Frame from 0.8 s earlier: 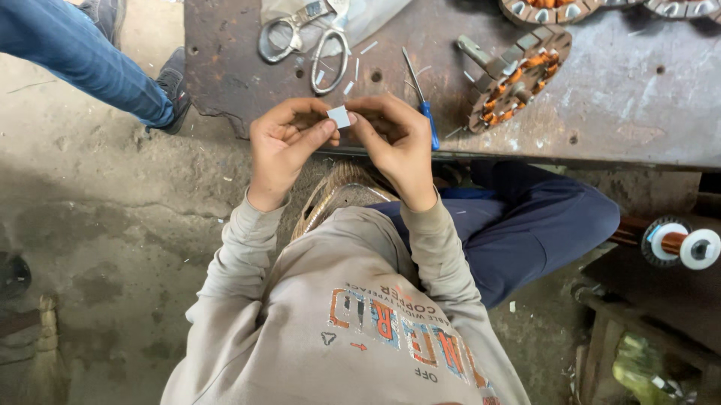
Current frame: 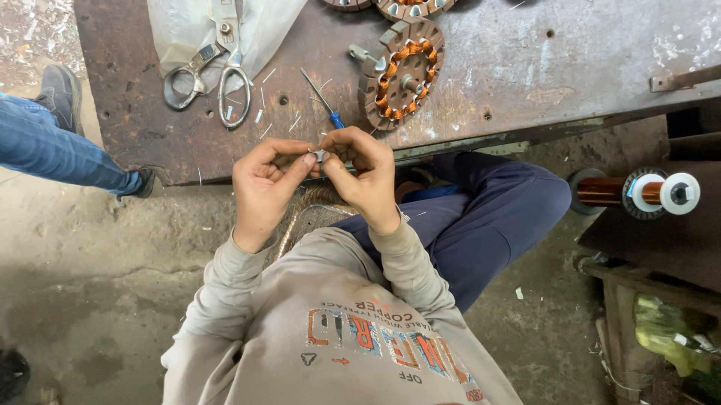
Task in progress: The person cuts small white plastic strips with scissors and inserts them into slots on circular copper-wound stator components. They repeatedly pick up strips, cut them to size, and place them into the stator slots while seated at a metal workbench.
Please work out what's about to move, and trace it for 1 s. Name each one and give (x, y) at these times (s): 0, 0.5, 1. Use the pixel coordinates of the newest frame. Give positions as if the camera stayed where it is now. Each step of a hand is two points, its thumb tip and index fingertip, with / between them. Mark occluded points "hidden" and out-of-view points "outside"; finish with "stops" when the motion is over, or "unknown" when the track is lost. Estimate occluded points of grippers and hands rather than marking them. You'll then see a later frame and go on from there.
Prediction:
small white plastic strip: (319, 155) (323, 152) (402, 49)
left hand: (307, 161)/(307, 148) (311, 156)/(298, 155) (367, 78)/(357, 42)
right hand: (325, 154)/(323, 143) (327, 162)/(324, 142) (397, 64)/(409, 54)

